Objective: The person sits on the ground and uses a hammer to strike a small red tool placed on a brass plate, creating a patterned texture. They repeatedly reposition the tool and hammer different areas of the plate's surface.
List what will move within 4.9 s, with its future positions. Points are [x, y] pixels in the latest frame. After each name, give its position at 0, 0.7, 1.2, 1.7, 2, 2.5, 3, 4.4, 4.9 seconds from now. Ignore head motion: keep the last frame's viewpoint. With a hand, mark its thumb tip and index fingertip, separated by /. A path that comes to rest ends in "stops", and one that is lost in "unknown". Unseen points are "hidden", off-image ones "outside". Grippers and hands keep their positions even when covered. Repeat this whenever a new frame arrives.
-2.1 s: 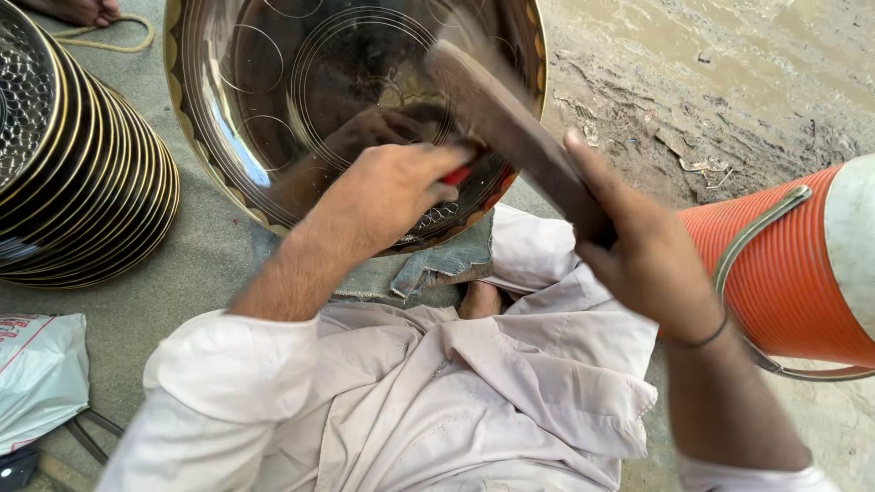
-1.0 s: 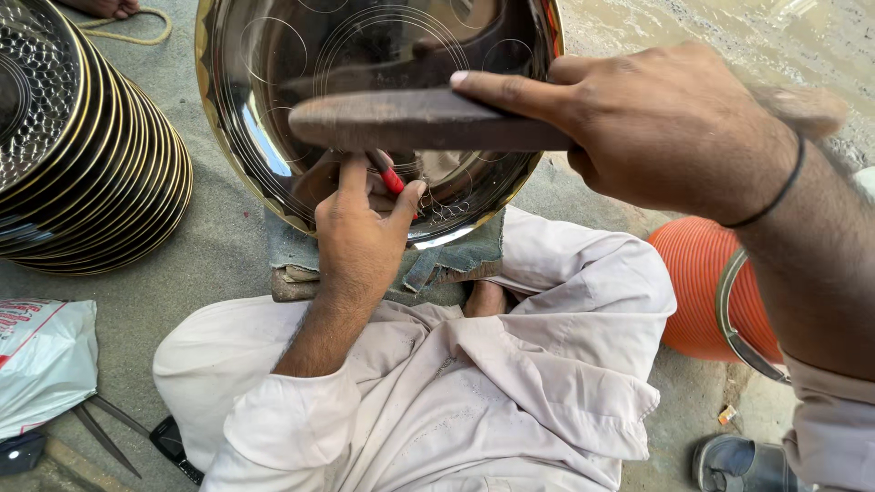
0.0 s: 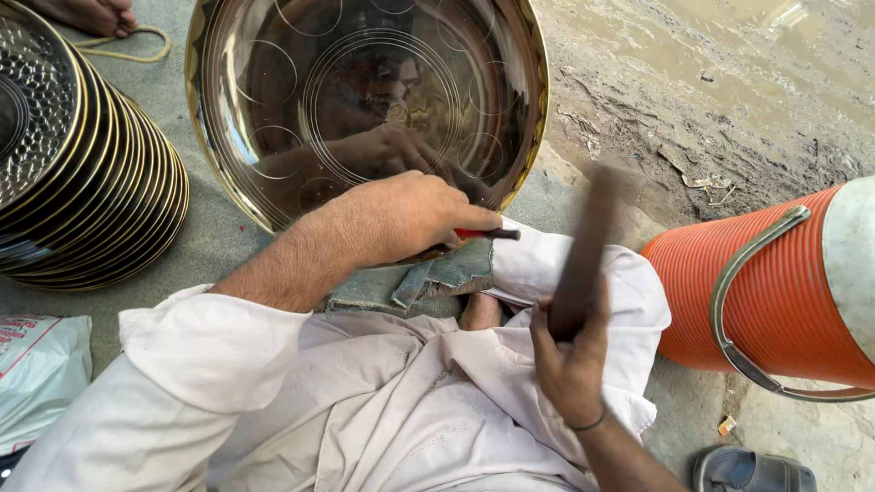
dark wooden mallet stick: [585, 260] [513, 104] [697, 98] [621, 313] [655, 304] [560, 259] [601, 88] [650, 116] [644, 204]
small red-handled metal punch: [479, 234] [393, 179] [447, 184] [462, 207] [468, 225] [470, 231] [408, 181] [331, 206] [461, 171]
shiny brass plate with engraved circles: [366, 89] [377, 87] [374, 93] [375, 100] [373, 101] [382, 111] [381, 97] [375, 119] [377, 110]
left hand: [456, 243]/[500, 223] [419, 200]/[393, 163] [450, 214]/[451, 146] [456, 233]/[485, 181] [455, 240]/[491, 207] [448, 248]/[474, 216] [424, 210]/[405, 162] [357, 220]/[324, 173] [448, 195]/[474, 144]
right hand: [532, 313]/[603, 265] [561, 137]/[460, 63] [632, 187]/[684, 55] [590, 358]/[639, 294] [585, 348]/[636, 303] [563, 298]/[613, 229] [592, 169]/[597, 55] [571, 203]/[646, 149] [573, 288]/[593, 236]

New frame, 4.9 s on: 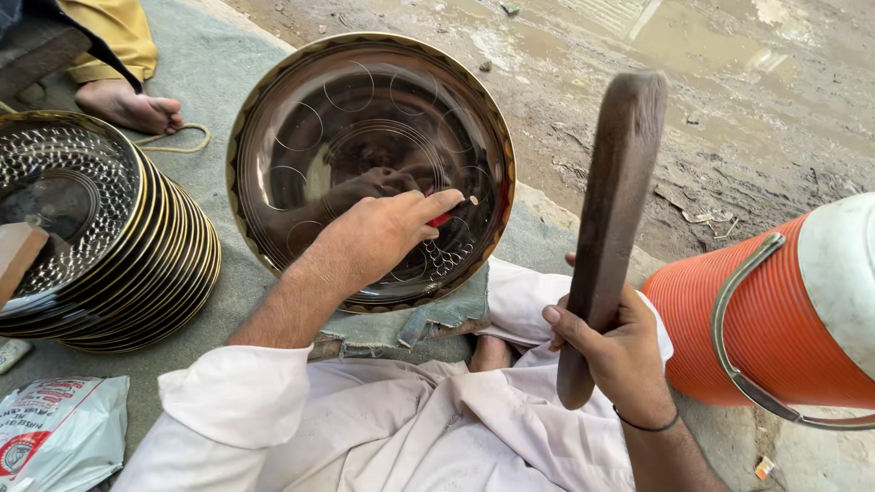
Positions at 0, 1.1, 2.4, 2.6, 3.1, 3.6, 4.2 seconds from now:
dark wooden mallet stick: [610, 232] [649, 210] [527, 276] [539, 251] [458, 173] [533, 150] [555, 284]
small red-handled metal punch: [444, 216] [388, 230] [411, 242] [388, 228] [367, 242] [374, 243] [435, 253]
left hand: [435, 237]/[454, 192] [402, 249]/[386, 197] [414, 259]/[414, 212] [402, 251]/[385, 204] [391, 252]/[357, 220] [393, 254]/[357, 220] [434, 267]/[449, 227]
right hand: [555, 313]/[572, 265] [522, 256]/[541, 224] [550, 344]/[559, 274] [575, 304]/[573, 218] [512, 211]/[437, 136] [522, 158]/[430, 113] [575, 359]/[588, 279]

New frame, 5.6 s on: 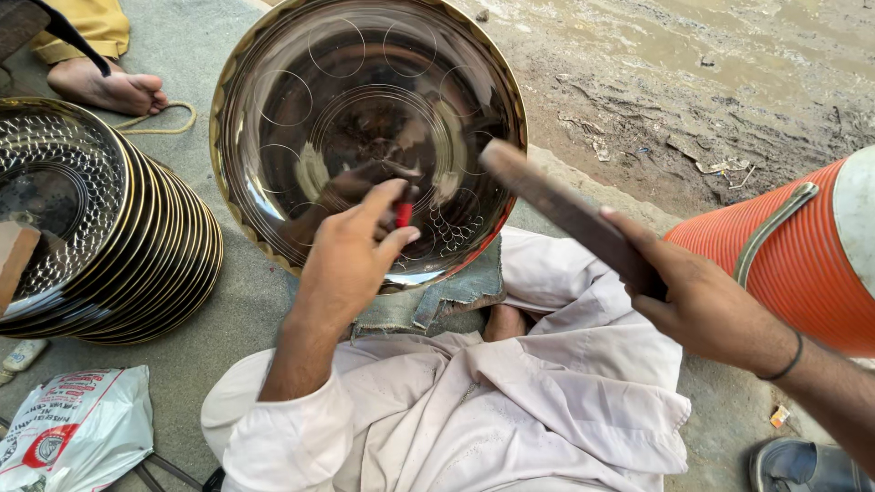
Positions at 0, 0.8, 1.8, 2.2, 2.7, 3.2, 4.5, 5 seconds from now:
dark wooden mallet stick: [585, 230] [529, 158] [514, 128] [459, 130] [553, 145] [569, 302] [367, 102] [578, 149]
small red-handled metal punch: [405, 210] [374, 220] [371, 234] [370, 231] [416, 211] [457, 256] [374, 240] [414, 214]
left hand: [418, 239]/[406, 186] [397, 232]/[368, 200] [396, 235]/[361, 221] [395, 233]/[355, 218] [432, 235]/[412, 189] [442, 262]/[465, 230] [401, 236]/[367, 231] [433, 233]/[413, 193]
right hand: [628, 303]/[603, 204] [595, 175]/[494, 122] [549, 117]/[418, 114] [525, 127]/[394, 72] [643, 195]/[570, 124] [602, 367]/[608, 294] [470, 117]/[331, 50] [632, 169]/[535, 88]

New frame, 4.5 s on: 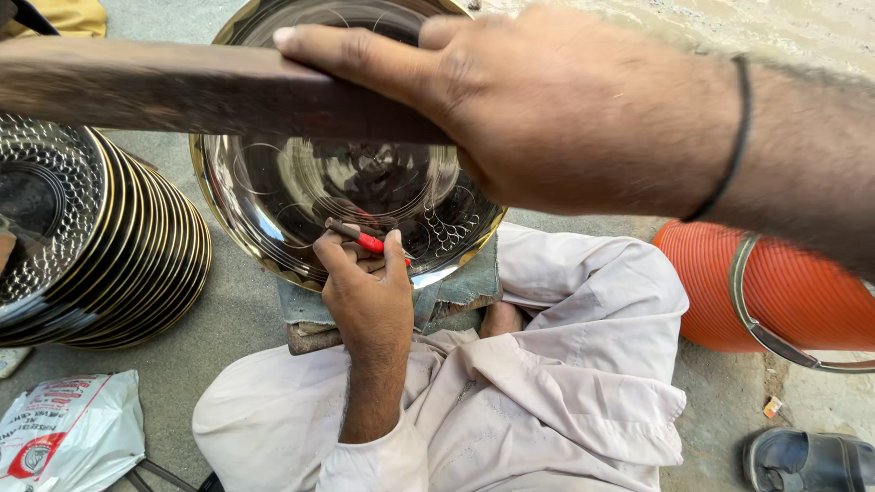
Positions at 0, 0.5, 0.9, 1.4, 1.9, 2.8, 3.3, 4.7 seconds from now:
dark wooden mallet stick: [355, 102] [572, 143] [603, 197] [438, 93] [345, 115] [595, 135] [466, 73] [640, 281]
small red-handled metal punch: [366, 242] [406, 214] [426, 208] [384, 227] [375, 239] [405, 210] [398, 205] [489, 231]
left hand: [394, 237]/[359, 234] [427, 233]/[405, 192] [441, 230]/[425, 187] [408, 232]/[382, 220] [401, 230]/[370, 238] [432, 225]/[405, 187] [427, 217]/[402, 189] [472, 250]/[501, 212]
right hand: [462, 116]/[315, 49] [626, 162]/[526, 83] [655, 258]/[616, 160] [549, 111]/[436, 68] [455, 131]/[318, 71] [654, 205]/[610, 98] [587, 133]/[490, 53] [617, 346]/[648, 281]

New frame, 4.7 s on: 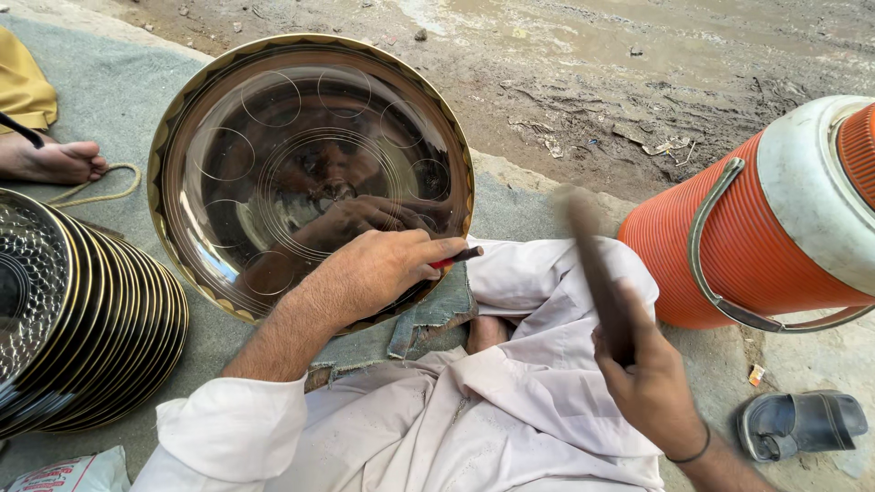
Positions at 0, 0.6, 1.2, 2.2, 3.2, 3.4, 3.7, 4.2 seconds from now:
dark wooden mallet stick: [604, 287] [582, 272] [541, 293] [453, 175] [608, 297] [594, 304] [631, 286] [544, 234]
small red-handled metal punch: [451, 258] [426, 239] [429, 260] [369, 258] [452, 265] [443, 242] [451, 253] [417, 239]
left hand: [437, 279]/[461, 239] [425, 265]/[435, 216] [425, 276]/[436, 233] [389, 266]/[351, 237] [439, 283]/[462, 246] [440, 269]/[458, 225] [435, 273]/[461, 232] [420, 255]/[419, 211]
right hand: [593, 352]/[611, 286] [586, 346]/[604, 265] [575, 352]/[575, 278] [534, 196]/[439, 133] [595, 360]/[608, 290] [605, 369]/[623, 299] [600, 348]/[635, 282] [610, 299]/[596, 216]

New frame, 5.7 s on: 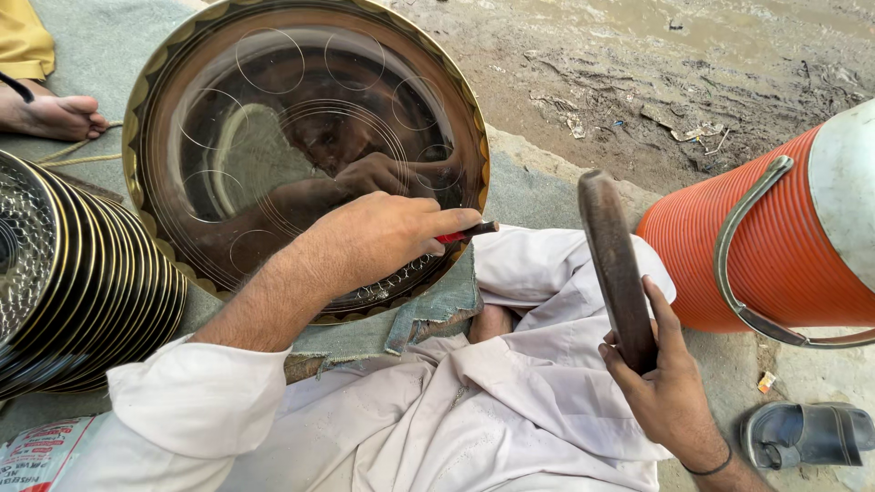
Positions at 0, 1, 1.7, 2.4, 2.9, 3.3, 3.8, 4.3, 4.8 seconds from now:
dark wooden mallet stick: [618, 280] [640, 203] [431, 124] [570, 158] [578, 220] [602, 282] [619, 216] [460, 122] [418, 182]
small red-handled metal punch: [459, 234] [353, 183] [348, 213] [388, 205] [420, 202] [447, 221] [428, 197] [343, 212] [338, 223]
left hand: [441, 254]/[474, 215] [386, 208]/[358, 163] [376, 215]/[337, 191] [399, 223]/[378, 177] [418, 225]/[432, 171] [415, 224]/[463, 196] [412, 220]/[428, 172] [368, 216]/[329, 191] [360, 223]/[324, 213]
right hand: [605, 353]/[653, 282] [611, 288]/[649, 197] [582, 167]/[481, 81] [621, 190]/[560, 102] [607, 311]/[612, 199] [578, 355]/[608, 280] [580, 302]/[611, 230] [578, 197]/[494, 101] [512, 217]/[414, 126]

